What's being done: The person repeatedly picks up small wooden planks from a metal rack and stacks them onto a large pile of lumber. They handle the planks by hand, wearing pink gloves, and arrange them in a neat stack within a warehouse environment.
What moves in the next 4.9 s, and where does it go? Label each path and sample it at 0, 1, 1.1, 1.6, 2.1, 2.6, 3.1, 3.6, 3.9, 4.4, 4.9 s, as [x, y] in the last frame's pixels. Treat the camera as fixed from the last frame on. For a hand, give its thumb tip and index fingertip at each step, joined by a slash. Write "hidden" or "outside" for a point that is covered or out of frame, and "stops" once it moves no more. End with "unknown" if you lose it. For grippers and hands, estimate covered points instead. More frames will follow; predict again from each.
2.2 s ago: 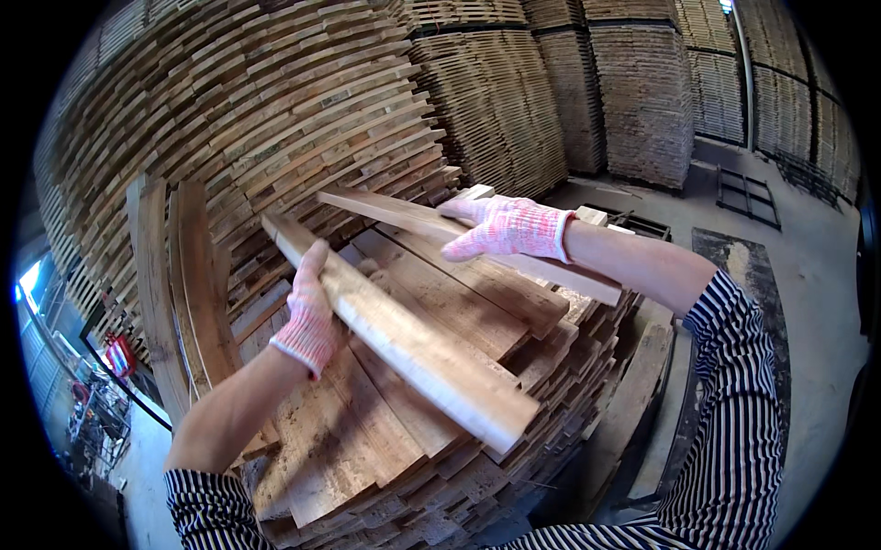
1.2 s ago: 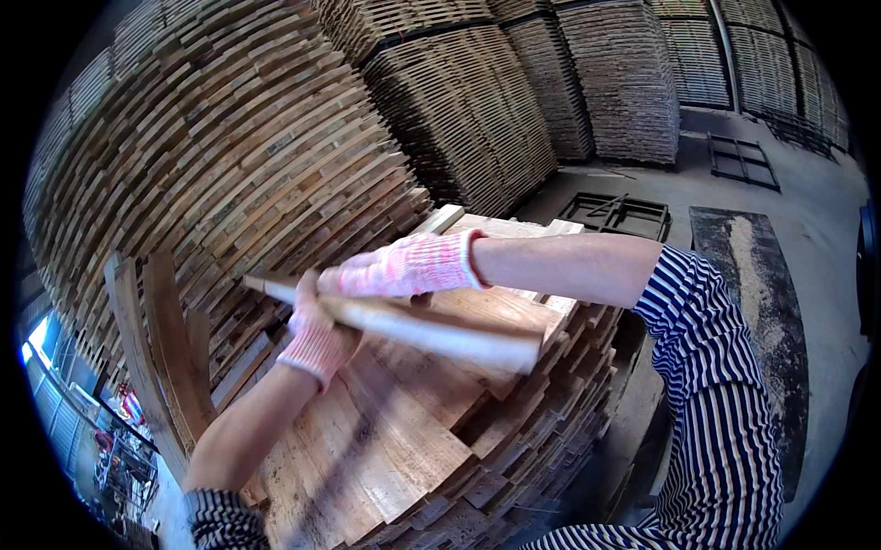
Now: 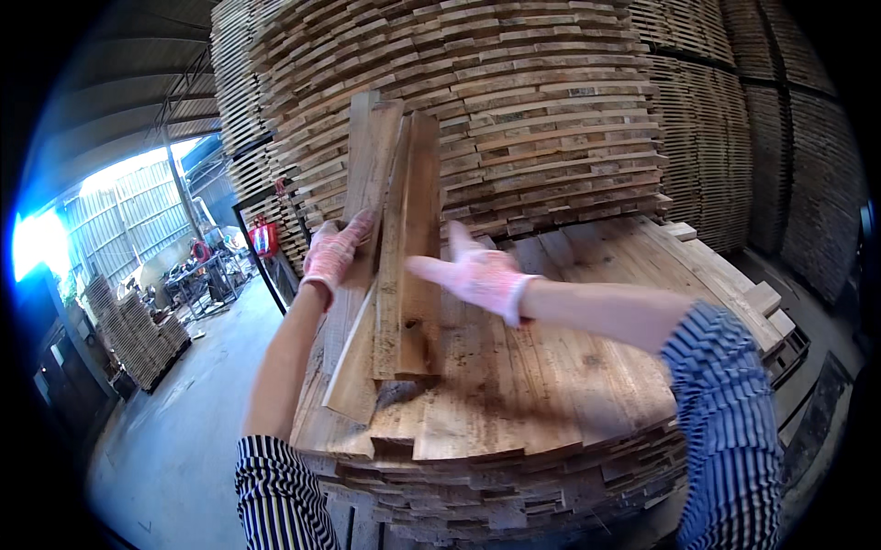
brown knotted wooden plank: [420, 245] [639, 280] [695, 271] [710, 284] stops
rough pale wooden plank: [390, 254] [631, 321] [655, 324] [682, 301] [752, 275] [740, 268] [726, 260] stops
smooth wooden plank with knot: [372, 199] [620, 304] [640, 322] [666, 298] [699, 296] [685, 274] [573, 246] [557, 253] [558, 254] [583, 240] [608, 235]
long grayish wooden plank: [351, 227] [351, 227] [351, 227] [351, 227] [351, 227] [351, 227] [351, 227] [351, 227] [351, 227] [351, 227] [390, 199]
long brown wooden plank: [361, 346] [361, 346] [361, 346] [361, 346] [361, 346] [361, 346] [361, 346] [361, 346] [361, 346] [361, 346] [405, 319]
wooden plank with orange edge: [481, 255] [481, 255] [481, 255] [481, 255] [481, 255] [481, 255] [481, 255] [481, 255] [410, 268] [419, 263] [451, 255]
left hand: [363, 215]/[343, 222] [577, 204]/[595, 227] [594, 227]/[622, 253] [618, 225]/[635, 255] [648, 245]/[656, 259] [649, 230]/[659, 252] [484, 233]/[440, 199] [332, 179]/[331, 171] [341, 309]/[336, 286] [350, 283]/[347, 271] [409, 192]/[397, 179]
right hand: [415, 273]/[462, 228] [647, 290]/[647, 243] [706, 275]/[696, 241] [685, 262]/[689, 252] [729, 258]/[726, 254] [695, 245]/[692, 237] [621, 267]/[596, 229] [624, 249]/[596, 232] [622, 243]/[591, 229] [594, 232]/[586, 220] [380, 220]/[377, 239]

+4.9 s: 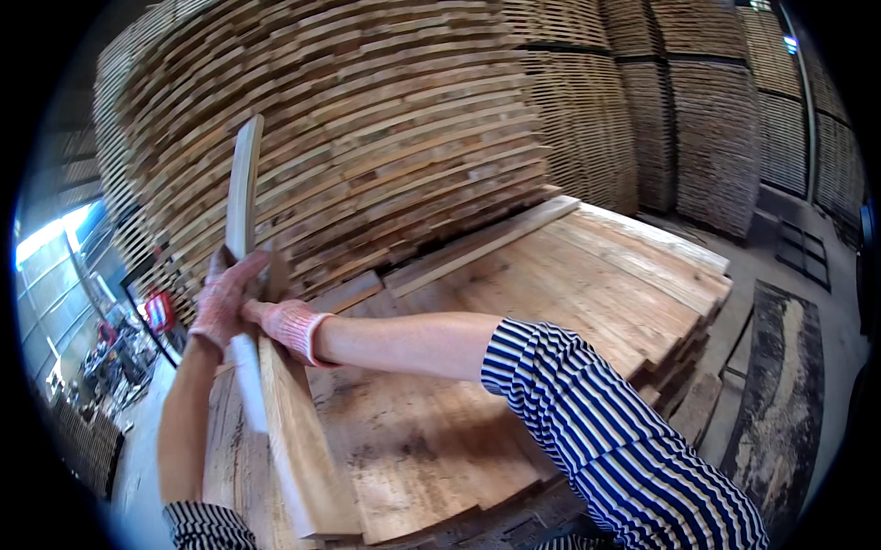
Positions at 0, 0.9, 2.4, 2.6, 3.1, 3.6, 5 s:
smooth wooden plank with knot: [485, 245] [485, 245] [462, 255] [474, 249] [460, 268] hidden hidden
long grayish wooden plank: [242, 268] [355, 437] [324, 472] [324, 472] [324, 472] [324, 472] hidden
long brown wooden plank: [292, 399] [581, 331] [552, 341] [552, 341] [552, 341] hidden hidden
wooden plank with orange edge: [310, 308] [310, 308] [287, 340] [275, 342] [278, 349] [278, 349] hidden
bundle of short wooden planks: hidden hidden hidden hidden [297, 549] [297, 549] [318, 540]
left hand: [260, 255]/[248, 242] [302, 503]/[286, 440] [307, 349]/[285, 323] [273, 344]/[247, 305] outside outside outside
right hand: [236, 295]/[242, 314] [612, 344]/[566, 323] [458, 280]/[442, 252] [474, 269]/[457, 241] [426, 267]/[412, 238] [142, 435]/[126, 400] [320, 544]/[327, 531]

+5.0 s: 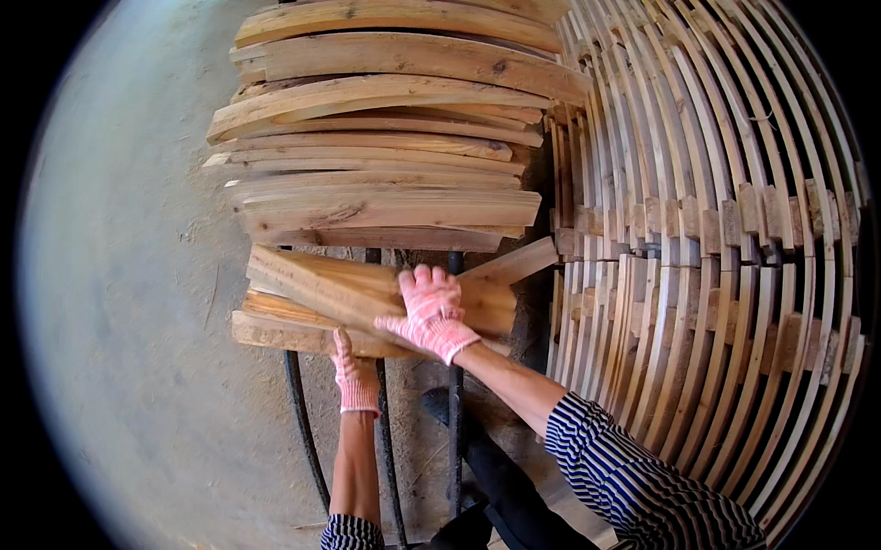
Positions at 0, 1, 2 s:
bundle of short wooden planks: [374, 305] [377, 281] [380, 328]
left hand: [371, 347]/[336, 324] [375, 316]/[352, 298] [385, 350]/[351, 345]
right hand: [382, 324]/[410, 282] [444, 308]/[417, 234] [404, 315]/[419, 289]

